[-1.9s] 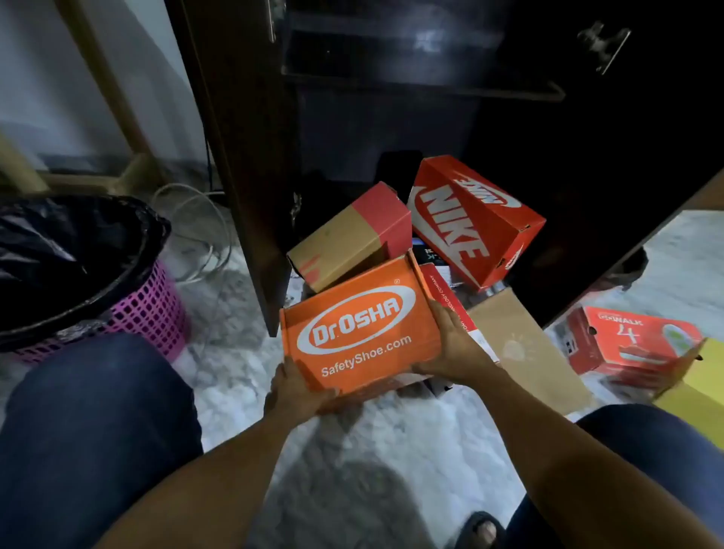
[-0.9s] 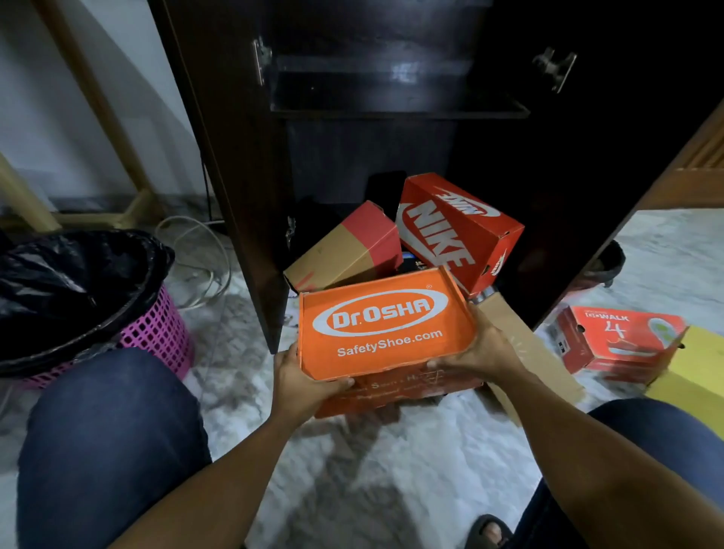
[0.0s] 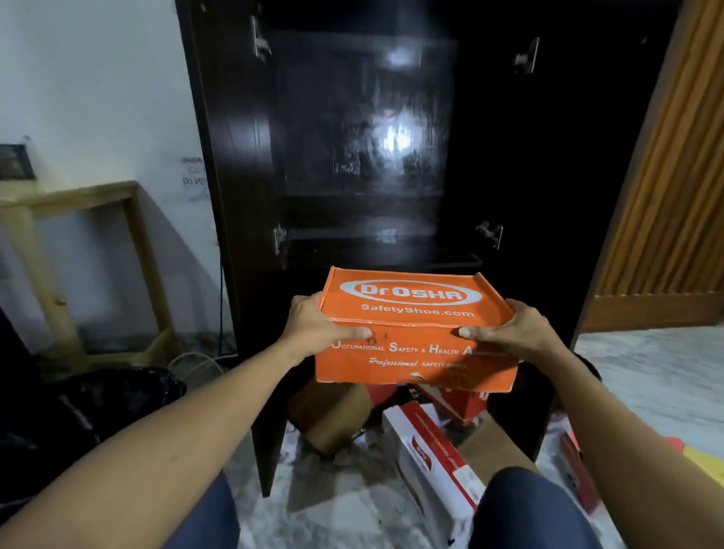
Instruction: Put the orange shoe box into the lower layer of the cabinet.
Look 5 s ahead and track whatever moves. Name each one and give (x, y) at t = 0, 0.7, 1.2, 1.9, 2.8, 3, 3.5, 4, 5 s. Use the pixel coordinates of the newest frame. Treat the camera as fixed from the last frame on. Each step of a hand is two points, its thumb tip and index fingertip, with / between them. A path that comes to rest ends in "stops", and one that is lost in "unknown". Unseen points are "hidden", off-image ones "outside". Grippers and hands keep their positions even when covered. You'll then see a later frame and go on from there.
orange Dr. Osha shoe box: (416, 328) (361, 305) (356, 294) (347, 303) (346, 320) (345, 327) (344, 327) (341, 321) (343, 319)
brown and red Skechers shoe box: (337, 410) (337, 410) (337, 410) (337, 410) (337, 410) (337, 410) (337, 410) (337, 410) (359, 411)
left hand: (373, 334)/(344, 304) (341, 324)/(318, 294) (335, 312)/(314, 287) (330, 326)/(311, 306) (325, 342)/(311, 328) (313, 346)/(306, 337) (315, 345)/(305, 337) (326, 348)/(315, 333) (349, 423)/(319, 415)
right hand: (460, 335)/(497, 306) (401, 319)/(427, 292) (385, 302)/(406, 275) (372, 324)/(382, 302) (371, 340)/(385, 319) (373, 346)/(387, 328) (369, 348)/(388, 334) (376, 344)/(382, 330) (382, 378)/(387, 365)

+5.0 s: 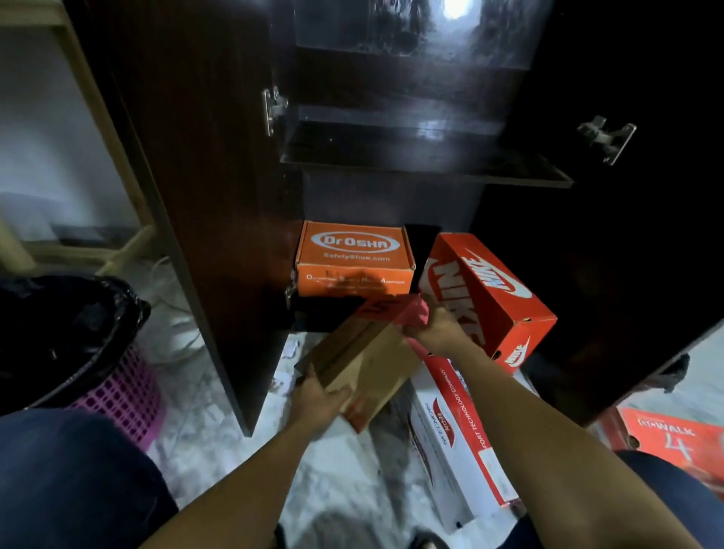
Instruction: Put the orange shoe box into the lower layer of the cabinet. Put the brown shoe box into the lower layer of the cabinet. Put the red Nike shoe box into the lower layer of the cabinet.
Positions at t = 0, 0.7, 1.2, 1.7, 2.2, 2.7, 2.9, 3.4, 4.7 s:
brown and red Skechers shoe box: (368, 357) (366, 352) (390, 315) (378, 263) (361, 247) (352, 235) (353, 233) (356, 229) (341, 232)
left hand: (354, 387)/(318, 365) (351, 398)/(328, 377) (374, 351)/(312, 310) (358, 272)/(310, 235) (338, 256)/(308, 244) (341, 256)/(311, 228) (342, 253)/(313, 230) (383, 215)/(348, 177) (465, 271)/(439, 229)
right hand: (404, 334)/(411, 315) (383, 327)/(425, 284) (429, 342)/(471, 294) (405, 286)/(435, 261) (395, 265)/(415, 252) (373, 269)/(399, 240) (371, 270)/(400, 236) (448, 233)/(480, 199) (496, 327)/(553, 304)

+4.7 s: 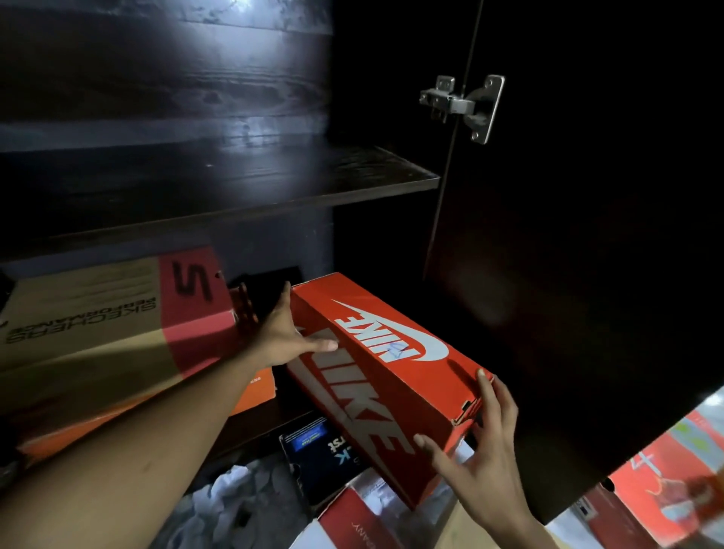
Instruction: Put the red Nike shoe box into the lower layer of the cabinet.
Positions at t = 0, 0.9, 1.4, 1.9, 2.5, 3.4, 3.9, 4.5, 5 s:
red Nike shoe box: (385, 379) (356, 519) outside outside (299, 398) (126, 311) (106, 301) (112, 298) (192, 259)
left hand: (340, 347)/(284, 281) (301, 420)/(248, 396) (296, 511)/(255, 456) outside (156, 542)/(74, 408) (5, 378)/outside (36, 359)/outside (62, 339)/outside (129, 370)/(82, 354)
right hand: (417, 448)/(480, 366) (500, 478)/(542, 395) (502, 540)/(515, 464) outside (434, 515)/(449, 371) (205, 292)/(266, 267) (163, 320)/(195, 277) (176, 316)/(209, 260) (292, 360)/(300, 311)

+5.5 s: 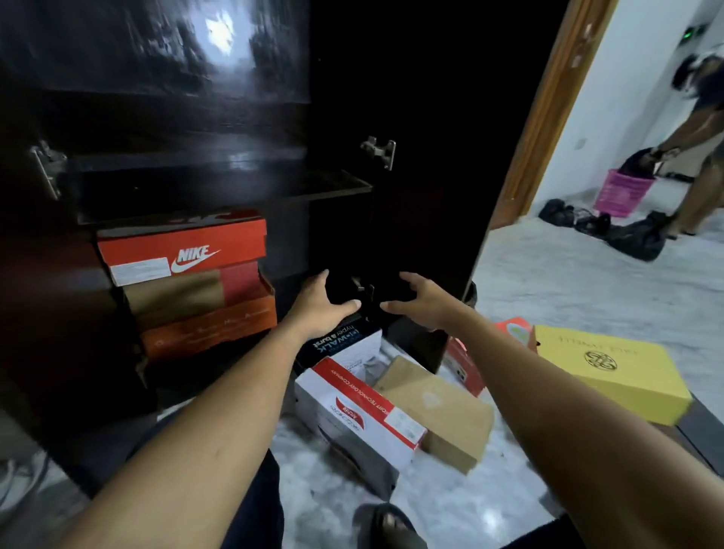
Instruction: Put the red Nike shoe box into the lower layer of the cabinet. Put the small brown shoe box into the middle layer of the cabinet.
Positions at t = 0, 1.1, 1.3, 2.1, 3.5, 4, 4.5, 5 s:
small brown shoe box: (436, 410) (432, 409) (431, 410) (463, 366) (333, 168) (326, 154) (327, 152) (338, 169)
left hand: (357, 301)/(324, 269) (398, 400)/(393, 362) (397, 411)/(386, 376) (430, 373)/(411, 317) (305, 164)/(286, 152) (329, 167)/(298, 152) (329, 171)/(304, 154) (345, 221)/(321, 192)
right hand: (380, 305)/(401, 272) (454, 426)/(484, 414) (446, 435)/(481, 413) (484, 410)/(531, 379) (343, 190)/(376, 168) (337, 197)/(348, 164) (340, 200)/(354, 165) (384, 220)/(410, 183)

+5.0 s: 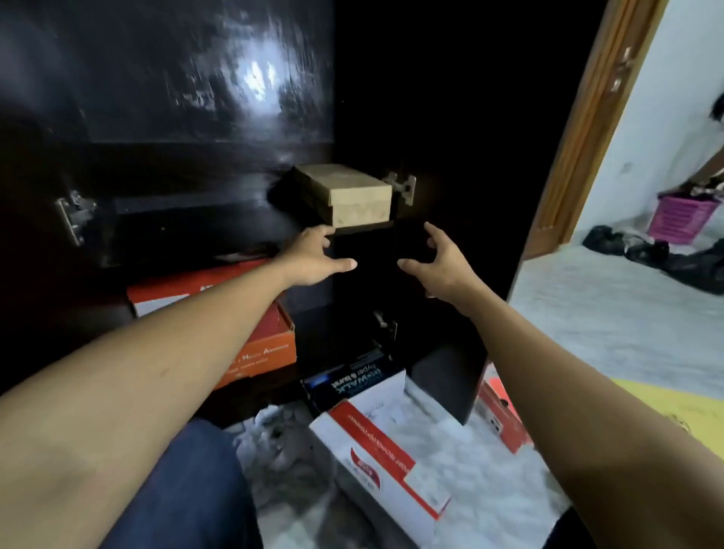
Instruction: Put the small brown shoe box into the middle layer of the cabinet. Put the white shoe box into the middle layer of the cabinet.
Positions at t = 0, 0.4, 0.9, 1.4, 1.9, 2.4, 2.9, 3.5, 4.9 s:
white and red Skechers shoe box: (379, 470) (379, 470) (370, 472) (394, 479) (377, 515) (381, 513) (399, 454) (386, 234) (349, 152)
left hand: (356, 263)/(333, 231) (348, 376)/(325, 338) (338, 466)/(313, 421) (344, 485)/(329, 454) (332, 462)/(312, 447) outside/(319, 476) (363, 476)/(333, 418) (343, 232)/(306, 201) (354, 181)/(343, 173)
right hand: (398, 261)/(427, 221) (413, 383)/(437, 345) (389, 539)/(421, 481) (410, 524)/(440, 491) (433, 519)/(451, 502) outside/(442, 526) (421, 502)/(475, 463) (419, 279)/(465, 250) (364, 205)/(365, 169)

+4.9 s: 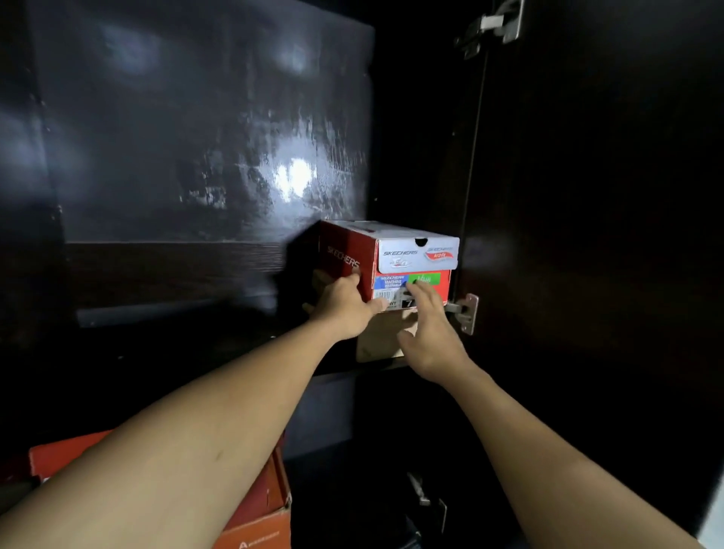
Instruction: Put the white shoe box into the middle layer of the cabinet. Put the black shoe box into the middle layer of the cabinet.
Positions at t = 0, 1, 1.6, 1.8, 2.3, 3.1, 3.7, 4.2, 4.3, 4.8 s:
white and red Skechers shoe box: (387, 263) (405, 277) stops
black Skechers GoWalk shoe box: hidden outside outside outside (409, 534) (504, 200) (451, 193) (408, 196) (404, 196) (399, 196)
left hand: (392, 300)/(376, 285) outside outside outside outside/(294, 500) (404, 162)/(315, 129) (478, 218)/(422, 177) (403, 207)/(383, 184) (395, 211)/(385, 197) (394, 219)/(376, 194)
right hand: (405, 333)/(408, 282) outside outside outside outside/(516, 505) (597, 235)/(694, 191) (474, 263)/(487, 216) (434, 237)/(435, 202) (426, 228)/(432, 203) (416, 213)/(427, 201)

